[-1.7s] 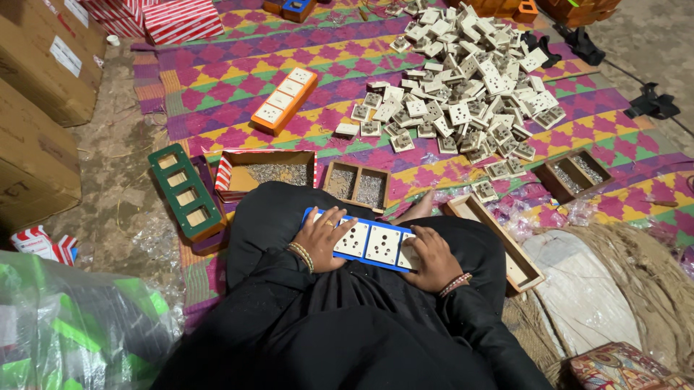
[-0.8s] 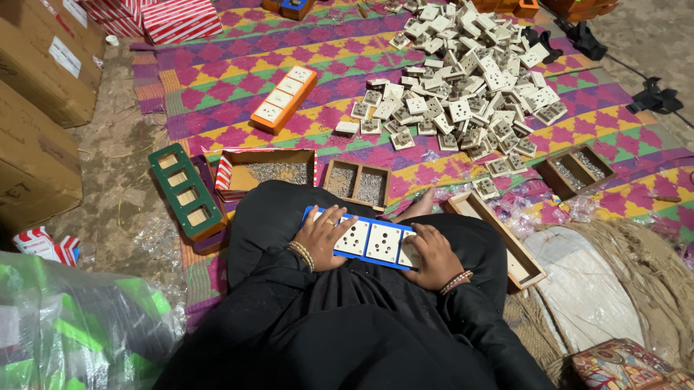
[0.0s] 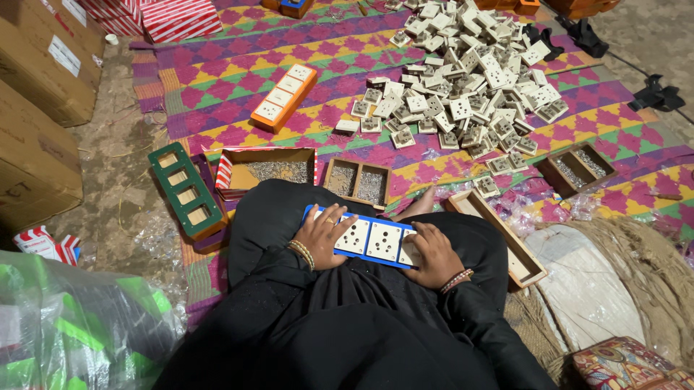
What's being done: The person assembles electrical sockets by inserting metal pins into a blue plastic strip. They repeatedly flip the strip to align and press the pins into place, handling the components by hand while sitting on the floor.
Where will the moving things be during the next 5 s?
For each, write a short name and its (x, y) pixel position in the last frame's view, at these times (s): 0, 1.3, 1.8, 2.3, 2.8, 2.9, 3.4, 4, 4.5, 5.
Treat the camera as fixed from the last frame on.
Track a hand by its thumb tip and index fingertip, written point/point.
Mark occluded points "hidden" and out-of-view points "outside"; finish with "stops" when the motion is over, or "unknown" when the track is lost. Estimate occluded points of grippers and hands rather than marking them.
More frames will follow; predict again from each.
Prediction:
blue plastic strip with white sockets: (367, 237) (357, 241) (358, 243) (355, 244) (351, 246) (351, 248) (355, 251) (352, 249) (372, 230) (372, 247)
left hand: (343, 255)/(355, 215) (329, 257)/(348, 216) (333, 261)/(346, 217) (330, 267)/(347, 220) (332, 263)/(359, 222) (333, 263)/(360, 222) (335, 267)/(365, 226) (337, 258)/(358, 220) (348, 232)/(353, 206) (352, 247)/(354, 235)
right hand: (405, 267)/(407, 237) (397, 281)/(417, 230) (402, 282)/(413, 239) (400, 283)/(411, 254) (390, 291)/(382, 253) (384, 294)/(368, 259) (380, 294)/(361, 265) (373, 291)/(364, 259) (385, 247)/(375, 234) (397, 257)/(377, 245)

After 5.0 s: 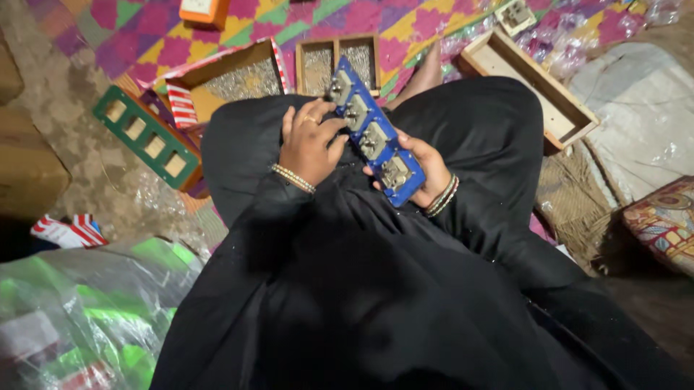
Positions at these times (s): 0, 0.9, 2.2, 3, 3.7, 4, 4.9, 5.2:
blue plastic strip with white sockets: (369, 132) (367, 130) (366, 138) (346, 120) (351, 118) (351, 119) (358, 126) (358, 121)
left hand: (345, 140)/(343, 124) (366, 130)/(361, 130) (361, 133)/(357, 137) (343, 144)/(347, 143) stops
right hand: (402, 137)/(376, 125) (392, 154)/(372, 133) (382, 166)/(370, 141) (368, 192)/(367, 144) (373, 191)/(368, 146) (374, 190)/(373, 152) (400, 156)/(411, 116) (423, 141)/(424, 110)

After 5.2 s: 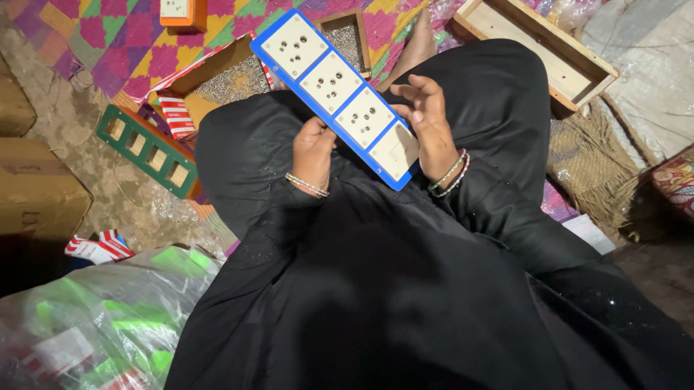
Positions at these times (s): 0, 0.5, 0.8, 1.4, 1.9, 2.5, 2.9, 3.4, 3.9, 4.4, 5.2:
blue plastic strip with white sockets: (343, 100) (343, 99) (343, 100) (338, 104) (334, 105) (337, 104) (338, 106) (330, 91) (336, 99) (359, 91) (361, 87)
left hand: (335, 125)/(340, 122) (335, 126)/(341, 123) (335, 126)/(341, 123) (329, 133)/(336, 123) (330, 131)/(332, 129) (334, 134)/(331, 129) (334, 133)/(332, 129) (319, 108)/(322, 108) (331, 96)/(332, 103) (355, 86)/(355, 90) (371, 101)/(369, 104)
right hand: (413, 114)/(412, 79) (418, 110)/(414, 78) (418, 111)/(413, 78) (404, 120)/(398, 85) (391, 133)/(384, 98) (395, 133)/(391, 97) (396, 131)/(392, 96) (373, 167)/(371, 119) (371, 156)/(361, 126) (388, 139)/(374, 107) (391, 142)/(377, 103)

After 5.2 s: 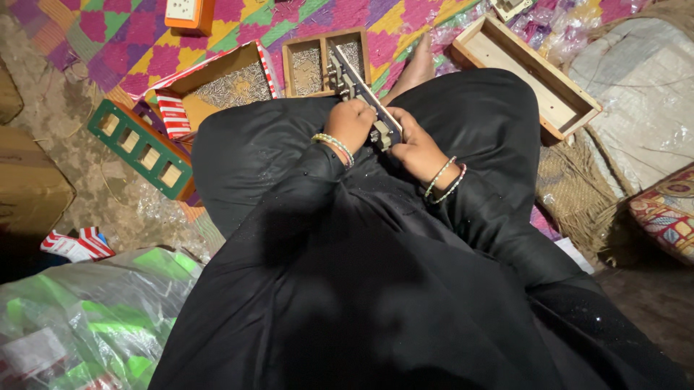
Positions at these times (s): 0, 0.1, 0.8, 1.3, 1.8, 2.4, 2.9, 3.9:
left hand: (373, 110)/(371, 113) (372, 111)/(370, 114) (375, 110)/(371, 118) (372, 115)/(371, 119) (362, 123)/(364, 124) (363, 120)/(365, 123) (364, 120)/(365, 122) (353, 135)/(357, 134)

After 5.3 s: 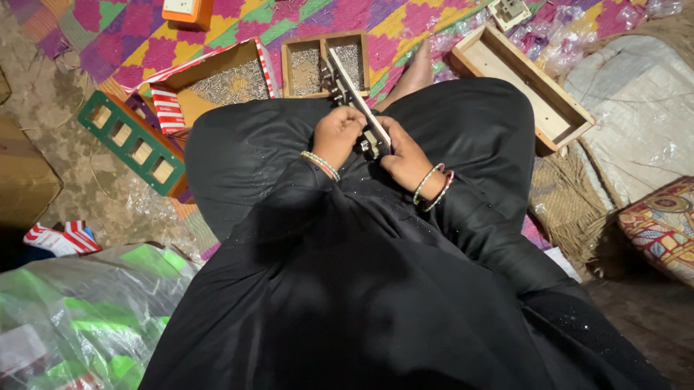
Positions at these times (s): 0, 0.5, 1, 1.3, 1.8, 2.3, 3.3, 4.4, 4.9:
left hand: (361, 119)/(363, 124) (362, 121)/(363, 122) (367, 123)/(367, 118) (379, 135)/(377, 126) stops
right hand: (386, 160)/(371, 119) (387, 158)/(373, 118) (386, 157)/(375, 116) (380, 150)/(377, 112) (377, 153)/(374, 117) (377, 148)/(384, 127) stops

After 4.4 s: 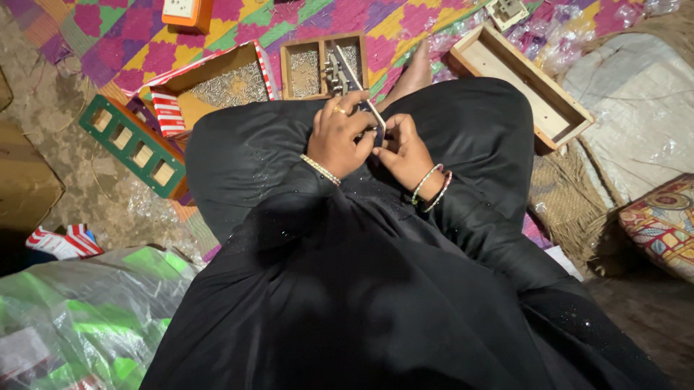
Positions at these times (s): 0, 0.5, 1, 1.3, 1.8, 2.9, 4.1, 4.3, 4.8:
left hand: (373, 130)/(371, 123) (374, 130)/(373, 121) (374, 129)/(372, 121) (374, 128)/(372, 122) (376, 132)/(373, 123) (308, 96)/(304, 101) (365, 133)/(360, 119) (364, 133)/(362, 120) (362, 124)/(357, 124)
right hand: (377, 150)/(386, 125) (377, 148)/(387, 125) (378, 148)/(388, 125) (378, 148)/(388, 125) (378, 148)/(387, 125) (385, 147)/(397, 127) (384, 141)/(393, 103) stops

